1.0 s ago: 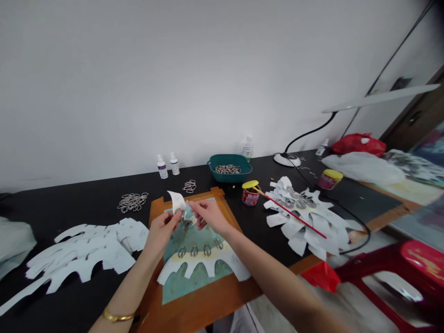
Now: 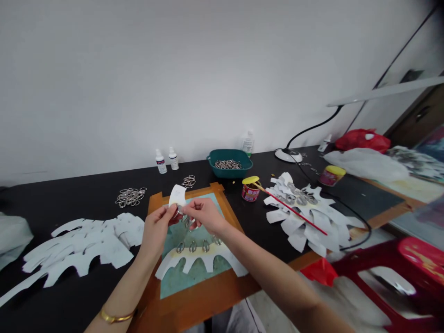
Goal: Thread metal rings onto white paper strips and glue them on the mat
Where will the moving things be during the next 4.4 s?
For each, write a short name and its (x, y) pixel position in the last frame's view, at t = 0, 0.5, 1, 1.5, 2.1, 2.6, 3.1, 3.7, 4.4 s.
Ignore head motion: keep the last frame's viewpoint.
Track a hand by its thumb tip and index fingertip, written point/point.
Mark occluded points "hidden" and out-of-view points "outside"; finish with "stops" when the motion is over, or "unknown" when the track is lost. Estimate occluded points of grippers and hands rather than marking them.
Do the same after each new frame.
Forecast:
left hand: (179, 205)/(179, 212) (174, 205)/(175, 212) (176, 205)/(177, 210) (181, 207)/(182, 209) (183, 207)/(185, 209) (183, 208)/(186, 209) (185, 208)/(187, 214) (181, 205)/(182, 208) (184, 208)/(189, 211)
right hand: (179, 208)/(188, 214) (176, 210)/(185, 216) (177, 209)/(187, 215) (179, 206)/(184, 207) (186, 200)/(187, 208) (185, 202)/(187, 199) (189, 202)/(186, 192) (185, 210)/(184, 187) (187, 202)/(185, 186)

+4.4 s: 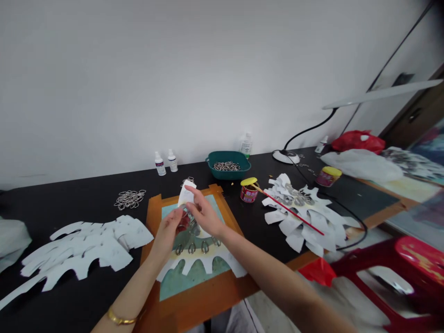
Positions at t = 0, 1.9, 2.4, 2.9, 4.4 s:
white notched paper strip with metal rings: (188, 211) (298, 122) (302, 189) (306, 185) (172, 206)
right hand: (186, 204)/(184, 188) (340, 112)/(327, 136) (309, 200)/(305, 193) (317, 180)/(313, 191) (186, 202)/(191, 188)

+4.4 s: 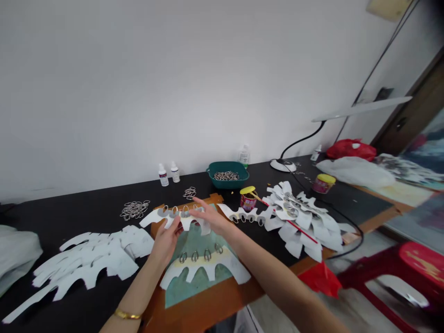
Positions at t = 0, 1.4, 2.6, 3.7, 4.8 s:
white notched paper strip with metal rings: (176, 215) (182, 216) (178, 214) (179, 210) (301, 210)
left hand: (181, 216)/(180, 215) (187, 219)/(188, 222) (178, 215)/(175, 218) (157, 209)/(172, 212) (168, 213)/(175, 215)
right hand: (190, 211)/(193, 197) (189, 224)/(192, 226) (185, 221)/(189, 224) (188, 212)/(190, 209) (274, 210)/(268, 207)

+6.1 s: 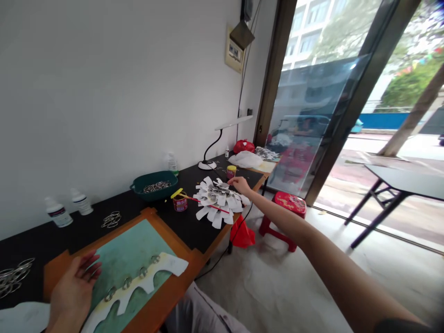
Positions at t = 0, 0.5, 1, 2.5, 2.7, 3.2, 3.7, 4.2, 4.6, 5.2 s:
white notched paper strip with metal rings: (222, 184) (214, 190) (116, 217) (99, 253) (99, 252) (94, 248) (156, 173) (225, 197) hidden hidden
left hand: (87, 256)/(86, 258) (81, 257)/(83, 259) (103, 252)/(82, 241) (93, 250)/(96, 251) (100, 250)/(98, 248) (95, 254)/(92, 254) (96, 251)/(93, 246) (88, 253)/(88, 249) (92, 298)/(87, 301) (115, 314)/(114, 291)
right hand: (225, 182)/(223, 183) (214, 184)/(213, 186) (115, 210)/(127, 216) (99, 254)/(110, 253) (98, 246)/(106, 253) (93, 237)/(88, 215) (175, 166)/(171, 162) (209, 208)/(204, 200) (171, 265)/(161, 245) (167, 245)/(148, 231)

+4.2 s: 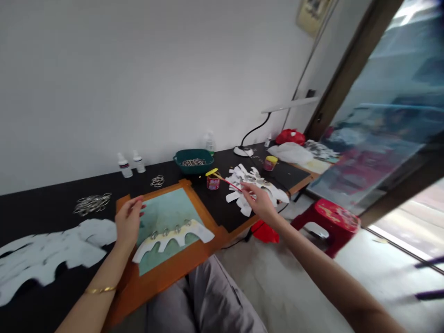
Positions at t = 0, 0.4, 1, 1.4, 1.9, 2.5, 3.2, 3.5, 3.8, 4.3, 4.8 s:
white paper strip with yellow glue and rings: (172, 234) (172, 234) (172, 234) (166, 210) (164, 214) (162, 202) (153, 199) stops
left hand: (142, 202)/(142, 198) (143, 234)/(139, 235) (156, 251)/(156, 235) (145, 202)/(141, 200) (151, 208)/(149, 206) (154, 207)/(156, 207) (147, 209)/(149, 204) (153, 212)/(152, 206) (153, 212)/(149, 207) (154, 213)/(153, 209) (149, 209)/(153, 206)
right hand: (242, 193)/(238, 184) (199, 232)/(192, 213) (198, 214)/(184, 198) (168, 186)/(158, 169) (171, 219)/(158, 204) (162, 201)/(160, 186) (156, 201)/(159, 185) (155, 202)/(158, 191) (156, 202)/(158, 193) (157, 201)/(159, 192) (157, 202)/(160, 189)

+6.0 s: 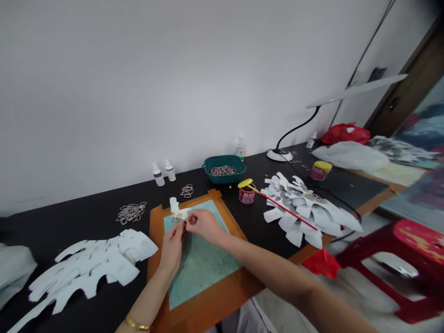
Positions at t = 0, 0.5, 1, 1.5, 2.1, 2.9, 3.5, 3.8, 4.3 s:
right hand: (188, 223)/(188, 224) (185, 220)/(185, 216) (187, 218)/(188, 222) (186, 218)/(187, 220) (188, 212)/(192, 211) (190, 223)/(191, 223) (190, 223)/(193, 223) (187, 216)/(189, 214) (188, 215)/(186, 218)

